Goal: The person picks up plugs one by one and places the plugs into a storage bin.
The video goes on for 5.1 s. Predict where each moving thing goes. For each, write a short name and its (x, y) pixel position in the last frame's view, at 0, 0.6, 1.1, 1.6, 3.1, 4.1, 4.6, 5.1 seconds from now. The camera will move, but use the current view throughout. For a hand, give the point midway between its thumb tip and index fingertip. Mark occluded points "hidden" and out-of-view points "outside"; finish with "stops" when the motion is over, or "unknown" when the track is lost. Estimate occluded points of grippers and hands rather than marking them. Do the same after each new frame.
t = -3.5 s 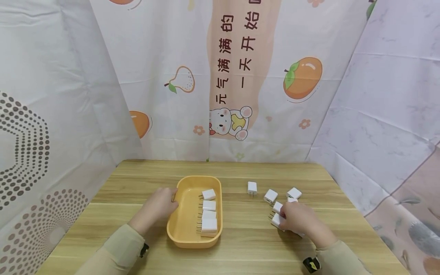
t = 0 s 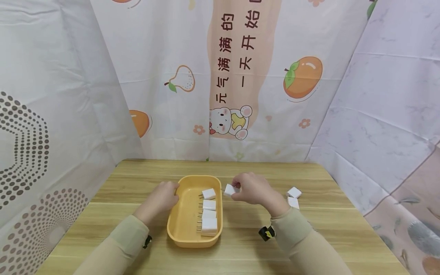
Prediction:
white plug adapter: (230, 190) (219, 193) (212, 197) (211, 200) (207, 208) stops
right hand: (238, 195) (226, 197) (219, 201) (218, 204) (219, 212) (216, 212) (217, 207) (227, 202)

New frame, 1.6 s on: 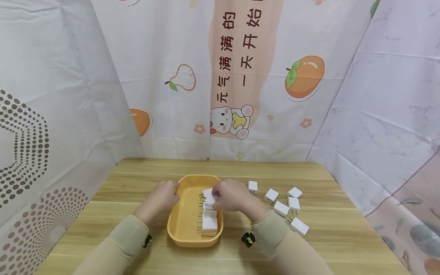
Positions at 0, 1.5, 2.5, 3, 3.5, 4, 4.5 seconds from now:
white plug adapter: (211, 200) (207, 208) stops
right hand: (218, 203) (219, 212) (217, 211) (217, 207) (227, 201) (244, 199) (261, 201)

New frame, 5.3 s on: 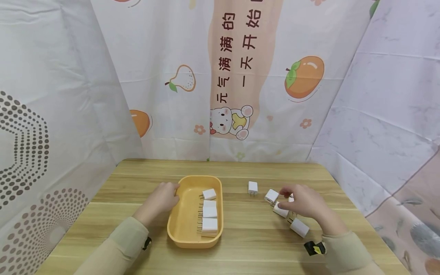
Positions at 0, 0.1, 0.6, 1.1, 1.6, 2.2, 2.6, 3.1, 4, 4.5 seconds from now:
right hand: (283, 203) (285, 203) (288, 203) (287, 207) (290, 214) (289, 215) (289, 215) (290, 215) (290, 216) (286, 215)

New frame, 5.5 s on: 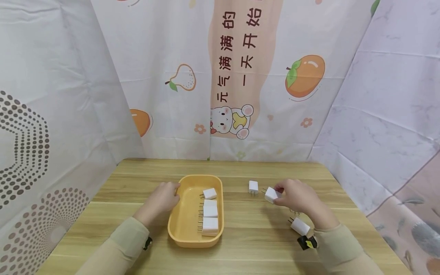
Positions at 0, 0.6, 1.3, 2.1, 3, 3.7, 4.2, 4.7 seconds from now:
white plug adapter: (272, 195) (266, 193) (250, 190) (231, 188) (211, 192) (209, 197) stops
right hand: (279, 200) (273, 199) (257, 194) (237, 192) (216, 195) (214, 198) stops

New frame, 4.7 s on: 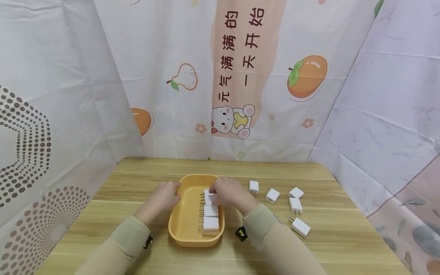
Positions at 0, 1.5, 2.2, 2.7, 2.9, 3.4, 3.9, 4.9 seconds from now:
right hand: (216, 198) (230, 193) (252, 191) (264, 193) (270, 195) (280, 201) (290, 209) (304, 216)

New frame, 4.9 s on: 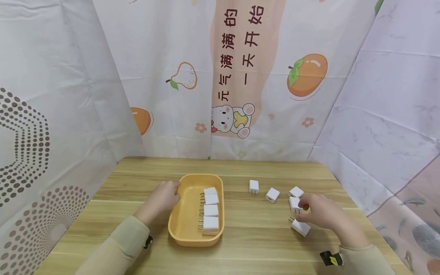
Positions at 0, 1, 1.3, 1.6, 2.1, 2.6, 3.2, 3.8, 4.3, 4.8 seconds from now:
white plug adapter: (301, 228) (298, 225) (298, 225) (298, 225) (298, 225) (297, 225) (294, 218) (292, 204) (291, 201) (280, 197)
right hand: (304, 215) (309, 231) (308, 231) (308, 232) (308, 231) (310, 232) (306, 225) (300, 210) (298, 208) (288, 205)

